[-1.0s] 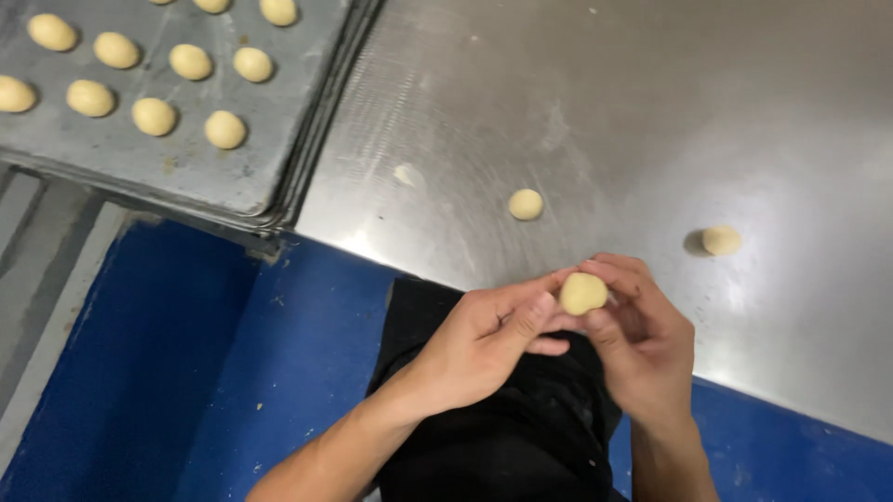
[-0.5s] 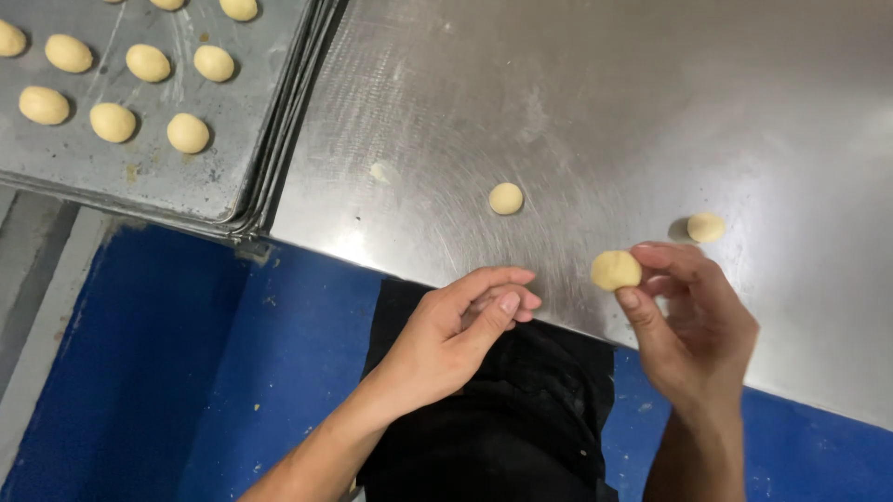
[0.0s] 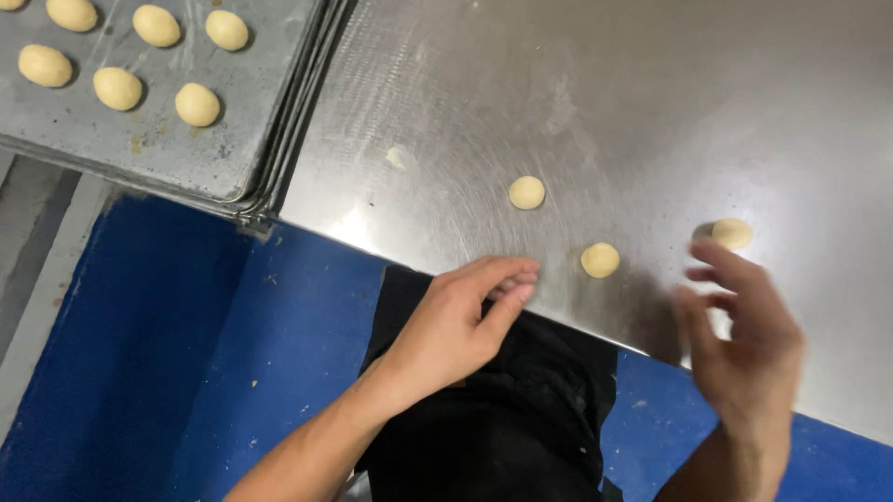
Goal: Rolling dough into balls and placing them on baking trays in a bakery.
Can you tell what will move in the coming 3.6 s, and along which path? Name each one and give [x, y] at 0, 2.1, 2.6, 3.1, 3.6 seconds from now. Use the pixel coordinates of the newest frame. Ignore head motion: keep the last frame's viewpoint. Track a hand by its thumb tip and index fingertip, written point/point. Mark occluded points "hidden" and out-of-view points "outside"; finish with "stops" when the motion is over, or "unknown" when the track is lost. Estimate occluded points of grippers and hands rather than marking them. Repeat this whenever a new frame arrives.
pale dough ball: [600, 259] outside outside outside [520, 100]
left hand: [529, 294]/[538, 268] outside outside outside [549, 103]/[537, 76]

